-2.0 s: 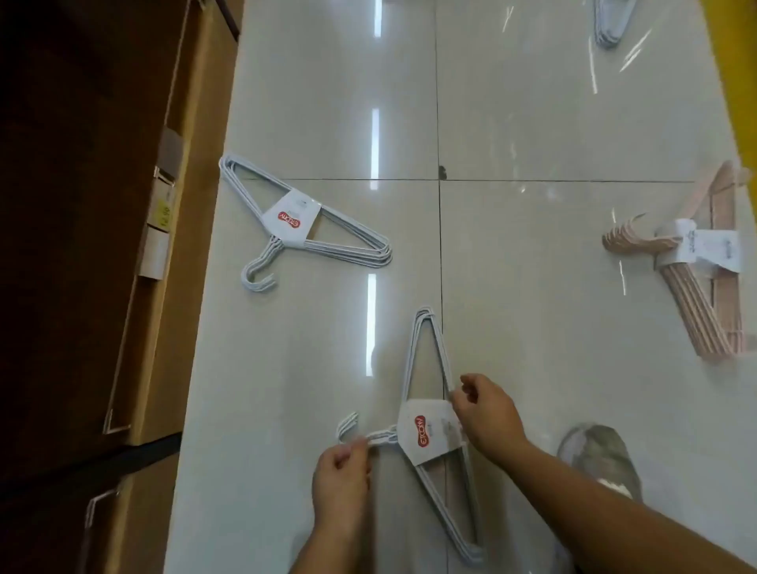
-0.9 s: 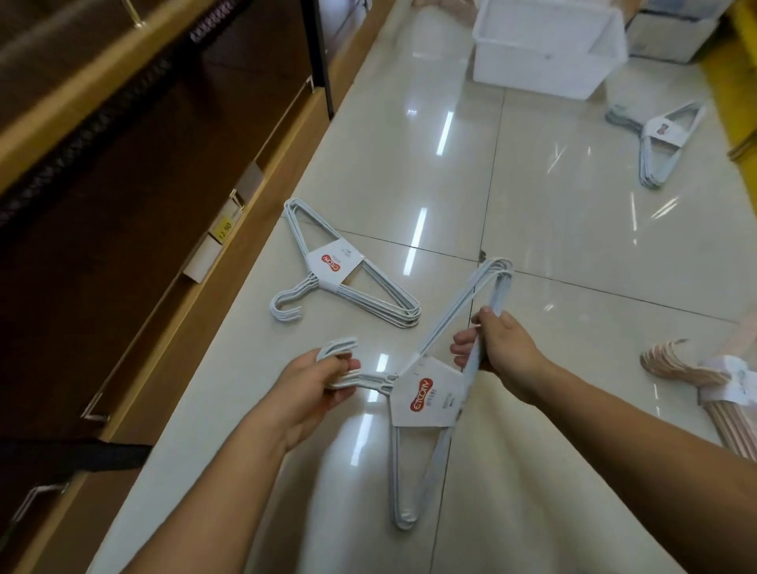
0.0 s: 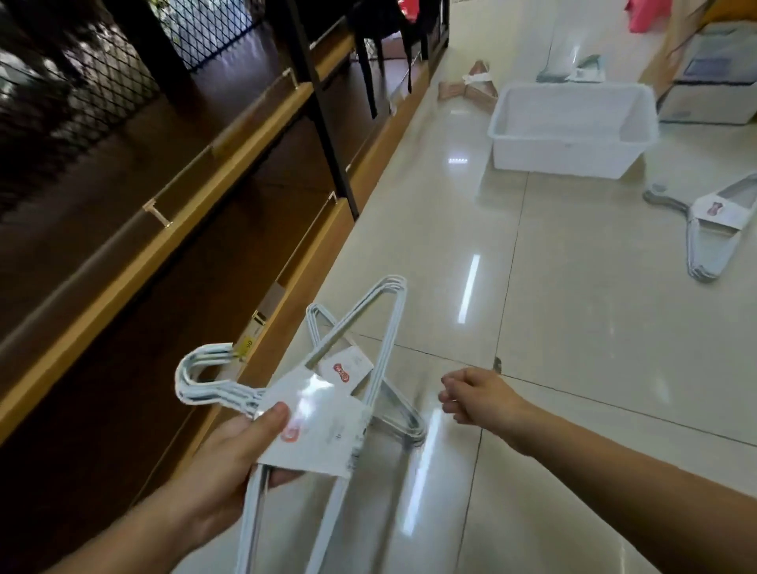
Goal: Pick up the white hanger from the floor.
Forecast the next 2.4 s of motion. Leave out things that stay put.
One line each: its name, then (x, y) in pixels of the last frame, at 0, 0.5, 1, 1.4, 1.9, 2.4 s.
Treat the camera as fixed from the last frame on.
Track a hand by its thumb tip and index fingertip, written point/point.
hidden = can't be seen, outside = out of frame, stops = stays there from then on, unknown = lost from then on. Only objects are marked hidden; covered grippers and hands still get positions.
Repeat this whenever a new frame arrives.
white hanger bundle: (313, 423) (289, 410) (274, 402) (280, 400) (284, 405) (324, 402)
white hanger bundle: (347, 368) (354, 376) (361, 382) (368, 372) (374, 371) (392, 368)

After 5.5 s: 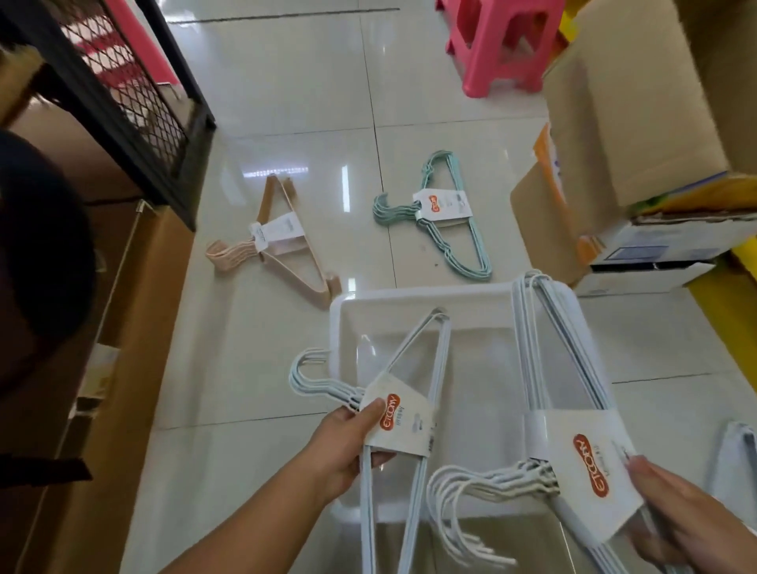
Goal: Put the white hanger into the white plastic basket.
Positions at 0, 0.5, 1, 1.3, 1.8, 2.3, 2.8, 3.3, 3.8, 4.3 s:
white hanger bundle: hidden hidden (497, 452) (444, 436) (477, 396) (541, 320) (425, 314) (410, 417) (399, 413) (406, 416)

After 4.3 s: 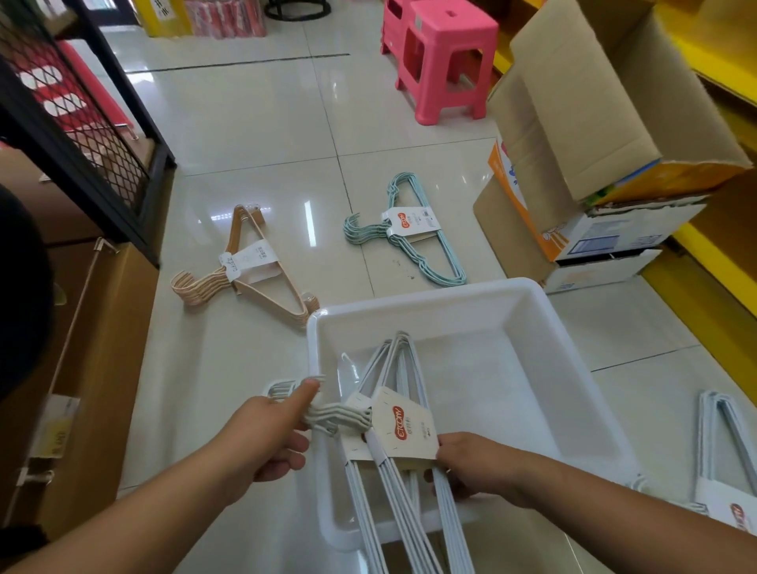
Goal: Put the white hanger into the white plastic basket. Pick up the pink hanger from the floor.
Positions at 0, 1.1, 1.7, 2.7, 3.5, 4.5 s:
white hanger bundle: (402, 427) (426, 430) stops
white hanger bundle: (727, 507) (727, 507) (727, 507) (751, 523) outside outside
left hand: (313, 378)/(311, 423) (473, 362)/(479, 376) outside outside/(752, 553) outside outside
right hand: (436, 453)/(418, 467) (558, 458)/(546, 431) outside outside outside unknown

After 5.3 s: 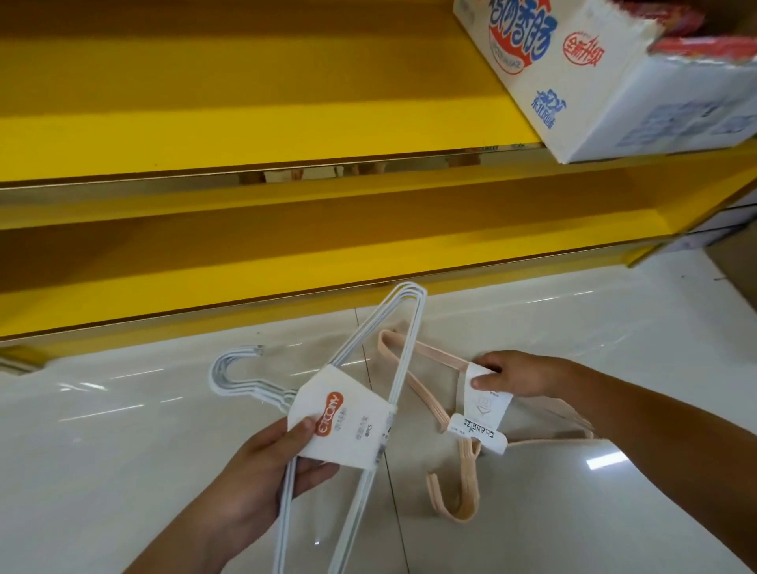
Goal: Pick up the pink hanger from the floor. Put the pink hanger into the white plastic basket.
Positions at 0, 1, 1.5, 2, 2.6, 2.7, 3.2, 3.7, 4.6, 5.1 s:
white hanger bundle: (341, 418) outside hidden hidden hidden hidden outside outside hidden hidden
pink hanger bundle: (483, 405) (322, 468) outside hidden outside outside hidden hidden hidden outside
left hand: (312, 424)/(331, 421) outside unknown
right hand: (473, 380)/(473, 380) (324, 442)/(328, 442) unknown

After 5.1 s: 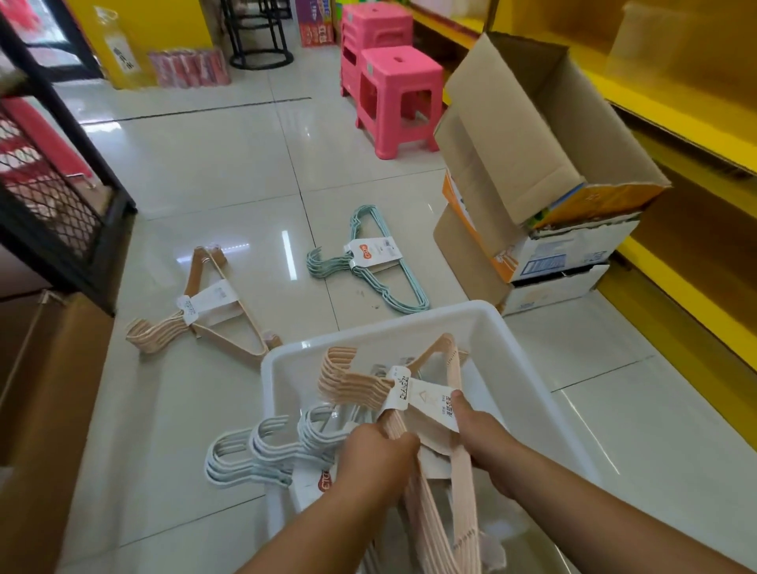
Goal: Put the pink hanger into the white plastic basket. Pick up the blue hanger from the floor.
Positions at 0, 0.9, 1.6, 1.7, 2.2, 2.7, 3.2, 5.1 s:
pink hanger bundle: (426, 402) (410, 436) stops
blue hanger bundle: (373, 251) (373, 251) (373, 251) (373, 251) (370, 244) (330, 225) (306, 236) hidden
pink hanger bundle: (208, 303) (208, 303) (208, 303) (208, 303) (208, 303) (208, 303) (208, 303) (189, 294)
left hand: (412, 435)/(409, 449) (285, 293)/(291, 300) (353, 271)/(349, 266) (359, 277)/(358, 273) (360, 253)/(365, 263) (307, 225)/(319, 229) (272, 227)/(288, 230) (162, 291)/(188, 311)
right hand: (455, 390)/(437, 414) (472, 320)/(488, 353) (398, 268)/(411, 270) (398, 275)/(411, 277) (397, 268)/(395, 267) (353, 247)/(351, 243) (310, 211)/(303, 226) unknown

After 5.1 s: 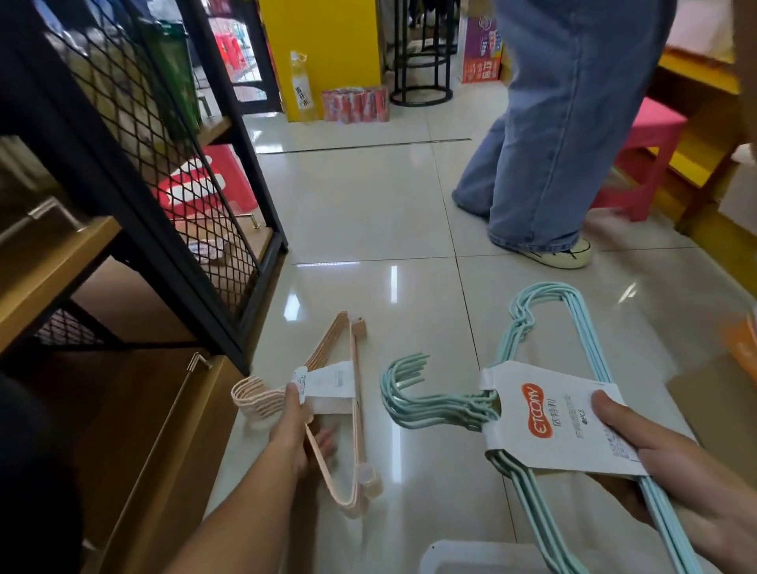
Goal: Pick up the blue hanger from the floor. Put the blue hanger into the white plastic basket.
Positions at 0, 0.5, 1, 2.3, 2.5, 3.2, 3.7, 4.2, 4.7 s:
blue hanger bundle: hidden (600, 444) outside outside outside hidden hidden hidden hidden
pink hanger bundle: (326, 383) (339, 379) (343, 333) outside outside outside outside outside outside
left hand: (301, 380)/(321, 404) (323, 380)/(331, 388) (314, 334)/(333, 339) outside outside outside unknown

